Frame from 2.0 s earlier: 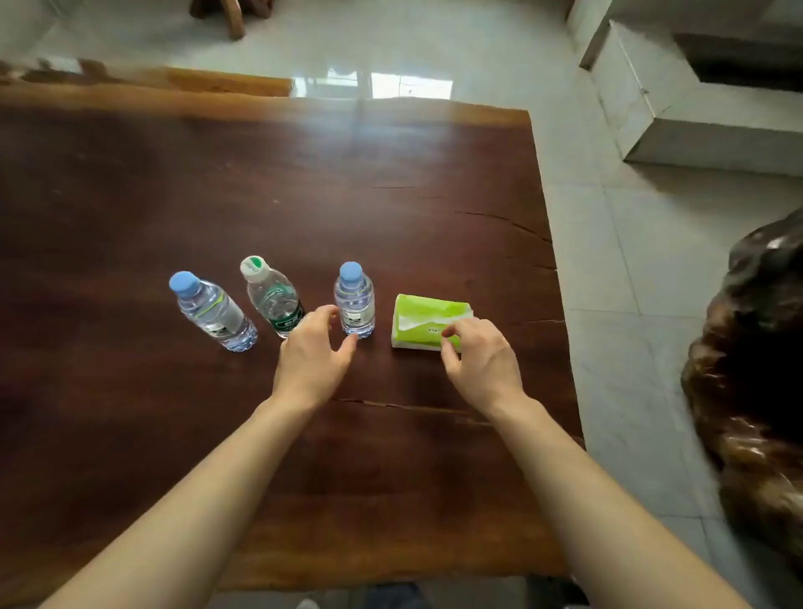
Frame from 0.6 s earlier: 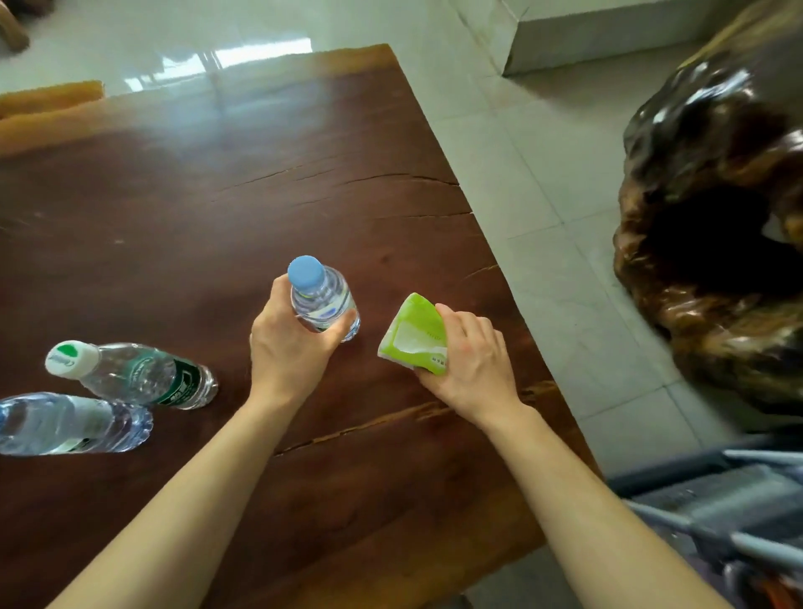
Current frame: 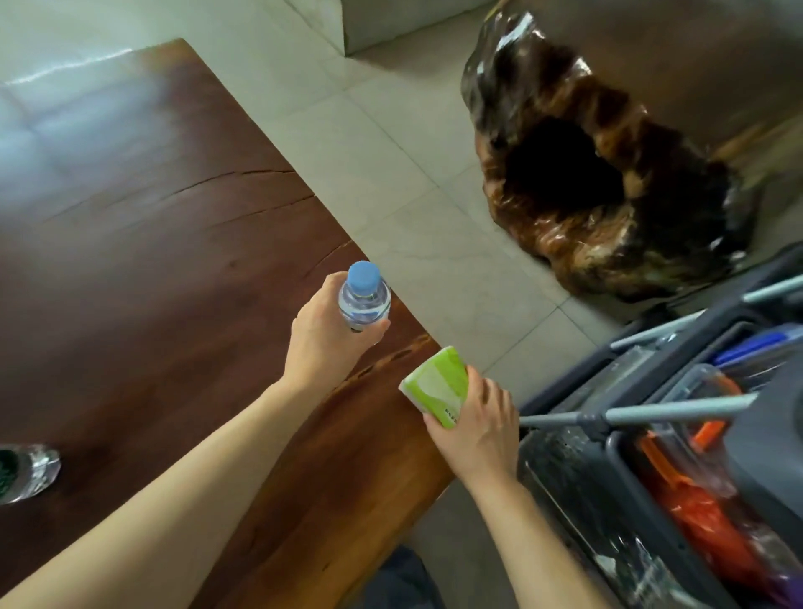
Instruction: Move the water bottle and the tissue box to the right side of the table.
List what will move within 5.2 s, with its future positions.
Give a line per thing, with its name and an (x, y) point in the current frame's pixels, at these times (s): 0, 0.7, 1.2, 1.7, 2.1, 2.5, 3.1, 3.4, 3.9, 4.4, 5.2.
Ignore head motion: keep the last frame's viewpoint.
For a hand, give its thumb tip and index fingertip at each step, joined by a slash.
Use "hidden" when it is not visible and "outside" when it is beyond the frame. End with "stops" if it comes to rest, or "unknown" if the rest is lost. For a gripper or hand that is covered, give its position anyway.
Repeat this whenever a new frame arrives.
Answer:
blue-capped water bottle: (364, 299) (395, 308) (395, 316) stops
blue-capped water bottle: outside outside outside outside outside outside outside (165, 257) (294, 202) (302, 207) (301, 224)
green-label water bottle with white cap: (23, 472) (23, 472) (23, 472) (23, 472) (23, 472) outside (163, 334) (286, 278) (345, 259) (348, 257) (341, 266)
green tissue pack: (440, 388) (444, 398) (452, 405) stops
left hand: (387, 322)/(357, 281) (412, 340)/(390, 292) (277, 446)/(265, 416) outside outside outside (36, 371)/outside (195, 267)/(158, 243) (310, 218)/(290, 190) (318, 225)/(296, 189) (237, 407)/(232, 389)
right hand: (424, 410)/(470, 368) (421, 423)/(476, 375) (387, 457)/(387, 431) (101, 537)/(95, 539) outside outside (96, 373)/(134, 312) (239, 293)/(280, 254) (307, 262)/(356, 246) (311, 260)/(366, 246) (333, 422)/(361, 387)

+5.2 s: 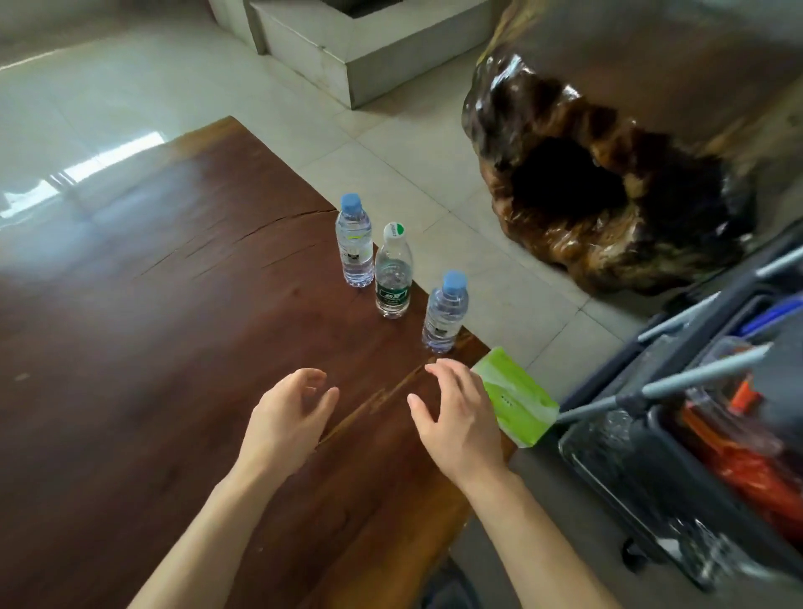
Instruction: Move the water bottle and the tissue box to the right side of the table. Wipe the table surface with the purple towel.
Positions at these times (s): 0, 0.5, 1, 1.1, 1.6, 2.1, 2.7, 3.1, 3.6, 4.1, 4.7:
purple towel: hidden outside outside outside outside outside (535, 560) (433, 592) (392, 533) (373, 536) outside
left hand: (334, 391)/(326, 380) (515, 487)/(510, 467) outside outside outside outside (466, 557)/(440, 544) (373, 601)/(378, 607) (348, 546)/(321, 523) outside outside
right hand: (412, 396)/(428, 368) (689, 561)/(700, 531) outside outside outside outside (550, 466)/(537, 463) (442, 545)/(430, 503) (389, 481)/(388, 434) (323, 558)/(329, 499) outside

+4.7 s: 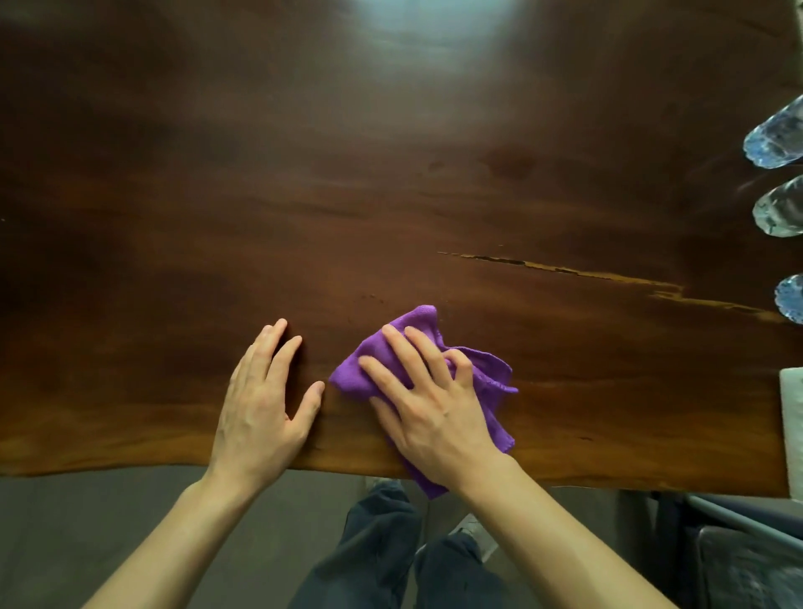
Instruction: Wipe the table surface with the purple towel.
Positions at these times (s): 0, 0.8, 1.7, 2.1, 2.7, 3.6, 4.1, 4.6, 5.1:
purple towel: (424, 392) (482, 316) (603, 432) (509, 409) (428, 387) (591, 208) (480, 203) (471, 212) (582, 216)
left hand: (317, 386)/(296, 340) (317, 385)/(295, 336) (292, 392)/(292, 338) (288, 388)/(291, 336) (287, 385)/(291, 340) (368, 203)/(356, 170) (354, 215)/(337, 182) (347, 224)/(327, 189) (346, 231)/(327, 190)
right hand: (380, 393)/(377, 355) (436, 288)/(451, 262) (560, 407)/(576, 376) (465, 383)/(482, 352) (395, 376)/(393, 341) (596, 158)/(619, 126) (453, 154)/(470, 128) (449, 169)/(457, 138) (568, 160)/(599, 143)

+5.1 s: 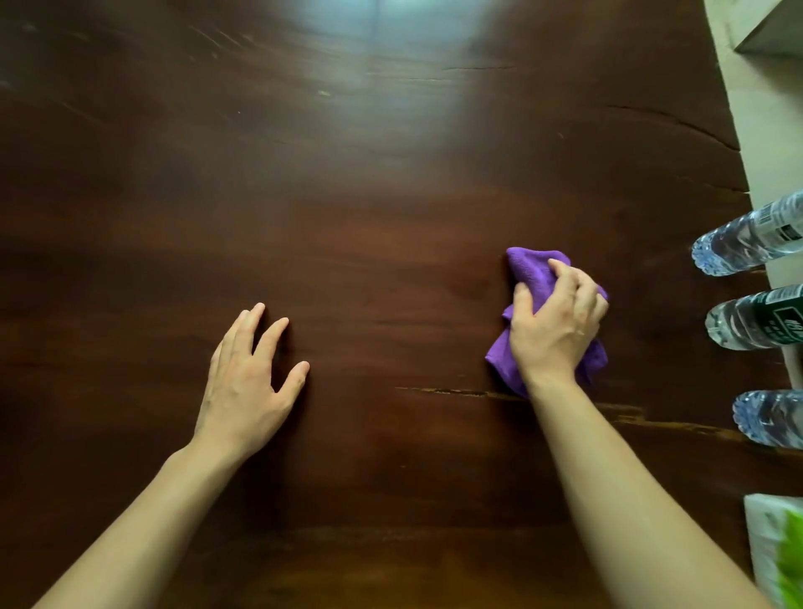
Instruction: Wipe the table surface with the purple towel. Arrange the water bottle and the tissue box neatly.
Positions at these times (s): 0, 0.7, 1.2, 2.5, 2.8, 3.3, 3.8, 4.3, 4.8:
blue-capped water bottle: (773, 417) (773, 417) (773, 417) (773, 417) outside (802, 389) (547, 314) (441, 253) (441, 264)
green tissue pack: (777, 550) (777, 550) (777, 550) (790, 537) (761, 520) (757, 515) (655, 415) (544, 287) (566, 299)
purple towel: (545, 318) (392, 355) (488, 512) (462, 517) stops
left hand: (301, 367)/(279, 321) (287, 389)/(272, 351) (347, 528)/(331, 470) (801, 470)/(801, 431) outside outside (609, 360)/(574, 308) (488, 285)/(444, 242) (476, 323)/(428, 258)
right hand: (525, 285)/(555, 264) (356, 340)/(368, 302) (450, 520)/(478, 477) outside (788, 565)/outside (775, 557)/outside (682, 470)/(710, 380) (564, 326)/(552, 242) (573, 354)/(574, 266)

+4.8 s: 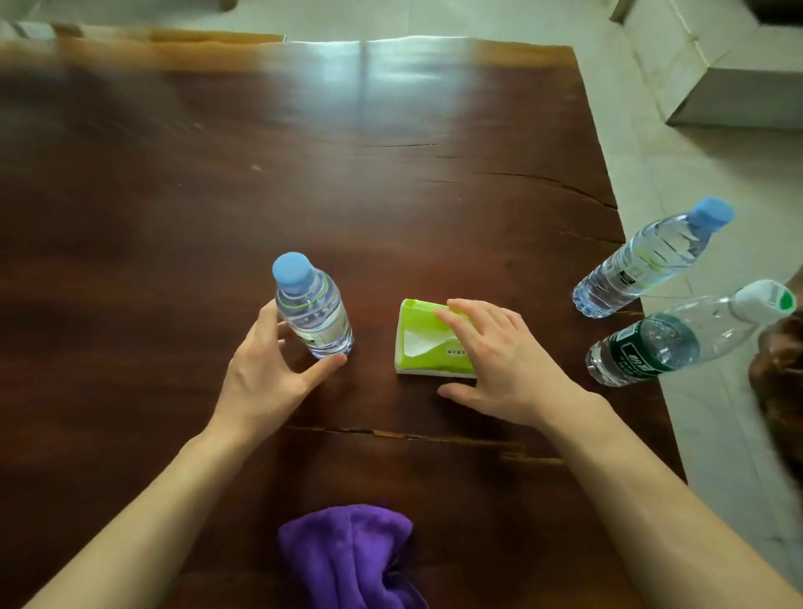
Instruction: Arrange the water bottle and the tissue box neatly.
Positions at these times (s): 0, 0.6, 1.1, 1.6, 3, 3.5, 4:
blue-capped water bottle: (649, 260) (649, 260) (649, 260) (656, 255) (24, 430) (19, 316) (50, 313)
green-label water bottle with white cap: (681, 335) (681, 335) (681, 335) (679, 328) (300, 394) (223, 296) (239, 291)
left hand: (341, 361)/(301, 303) (450, 429)/(441, 402) (612, 314)/(598, 274) (661, 285)/(641, 240) (139, 434)/(92, 396) (115, 327)/(79, 295) (142, 327)/(105, 294)
right hand: (439, 389)/(439, 309) (583, 452)/(597, 414) (661, 377)/(721, 353) (651, 340)/(696, 310) (226, 446)/(283, 381) (155, 323)/(217, 275) (169, 328)/(236, 269)

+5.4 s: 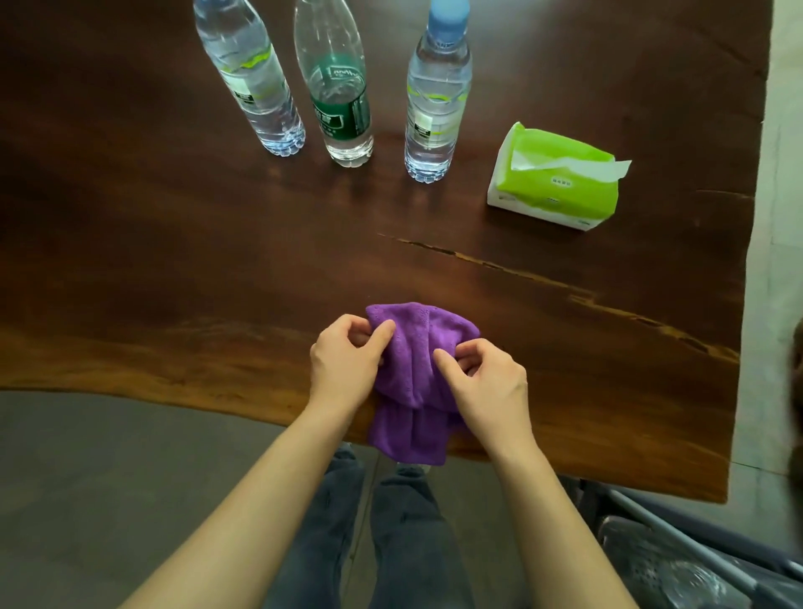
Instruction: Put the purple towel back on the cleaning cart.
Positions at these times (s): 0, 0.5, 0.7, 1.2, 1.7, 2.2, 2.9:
purple towel: (418, 379) (413, 386) (419, 417) outside hidden outside outside
left hand: (390, 322)/(378, 336) (380, 357)/(362, 354) (392, 410)/(397, 331) outside unknown
right hand: (437, 348)/(451, 357) (448, 401)/(472, 349) (461, 459)/(490, 368) outside unknown

